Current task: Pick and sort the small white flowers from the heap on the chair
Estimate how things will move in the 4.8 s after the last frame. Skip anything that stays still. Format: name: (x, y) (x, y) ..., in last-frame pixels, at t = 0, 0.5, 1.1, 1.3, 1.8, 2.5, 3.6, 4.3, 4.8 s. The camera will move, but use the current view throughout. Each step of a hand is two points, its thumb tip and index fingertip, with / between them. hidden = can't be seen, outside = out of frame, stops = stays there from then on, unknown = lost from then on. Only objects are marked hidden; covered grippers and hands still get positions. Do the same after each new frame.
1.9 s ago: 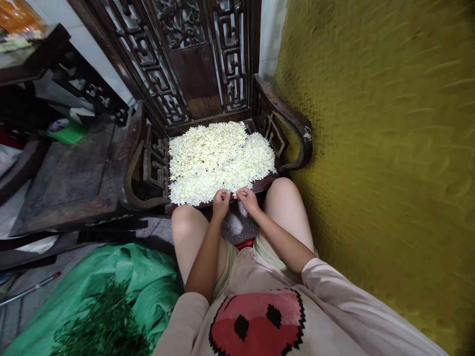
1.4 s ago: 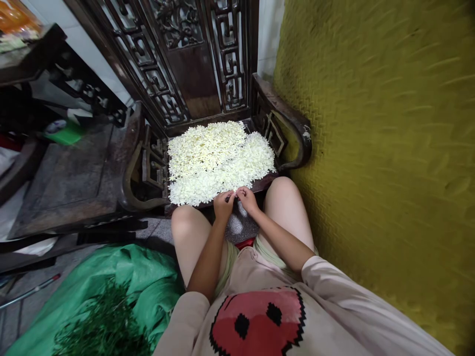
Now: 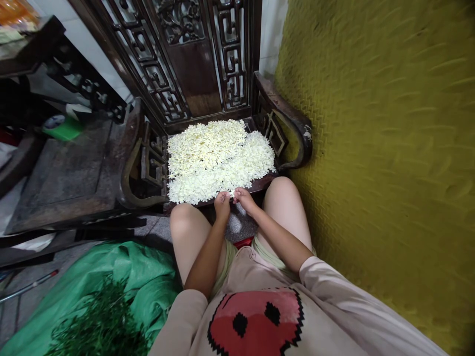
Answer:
left hand: (229, 193)/(229, 195) (232, 192)/(229, 189) (229, 194)/(232, 194) (229, 193)/(233, 193) (223, 193)/(224, 194) (202, 180)/(201, 180) (234, 193)/(230, 191) (232, 193)/(233, 195) (229, 190)/(229, 193)

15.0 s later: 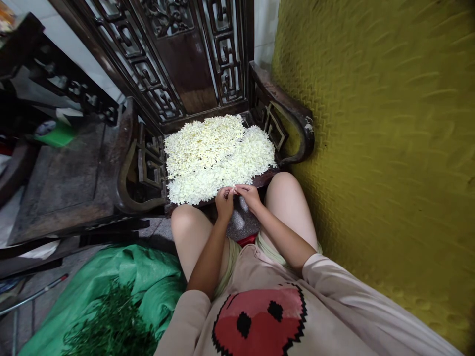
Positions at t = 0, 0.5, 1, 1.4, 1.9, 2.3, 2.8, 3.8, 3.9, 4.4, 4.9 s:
right hand: (234, 188)/(234, 187) (235, 188)/(234, 188) (235, 190)/(235, 189) (234, 189)/(233, 189) (235, 187)/(234, 187) (235, 188)/(234, 188) (234, 192)/(229, 189) (235, 193)/(233, 196) (236, 194)/(234, 196) (234, 192)/(232, 192) (231, 195)/(234, 191)

